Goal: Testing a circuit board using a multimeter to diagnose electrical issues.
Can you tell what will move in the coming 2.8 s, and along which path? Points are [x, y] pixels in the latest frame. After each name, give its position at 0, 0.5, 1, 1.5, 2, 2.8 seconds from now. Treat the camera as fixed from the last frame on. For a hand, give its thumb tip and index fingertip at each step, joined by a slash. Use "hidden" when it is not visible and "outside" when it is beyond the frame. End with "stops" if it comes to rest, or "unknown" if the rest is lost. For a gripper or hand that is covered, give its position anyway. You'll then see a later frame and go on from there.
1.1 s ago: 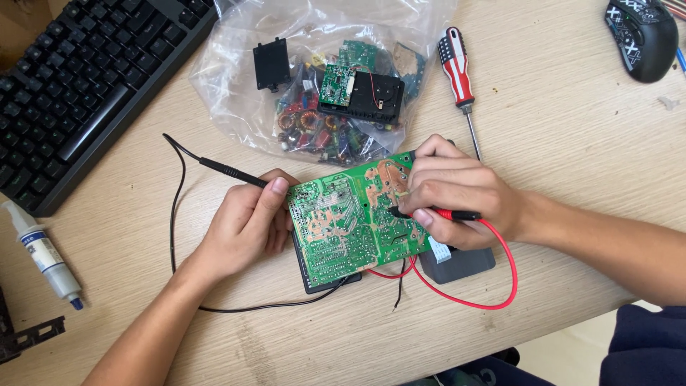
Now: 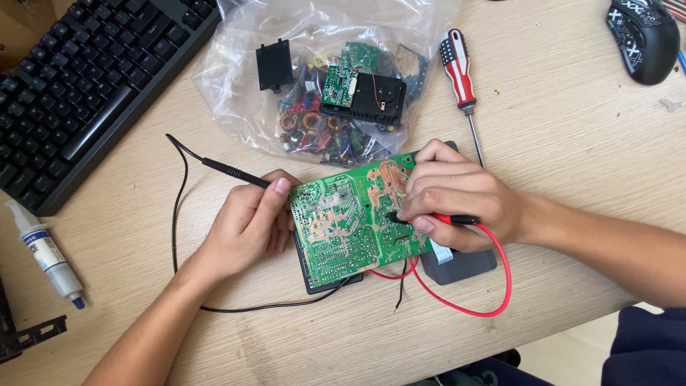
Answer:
left hand: [280, 183]/[303, 204] [282, 184]/[304, 208] [279, 183]/[301, 206] [282, 182]/[299, 214] [280, 181]/[301, 208] [285, 180]/[282, 237]

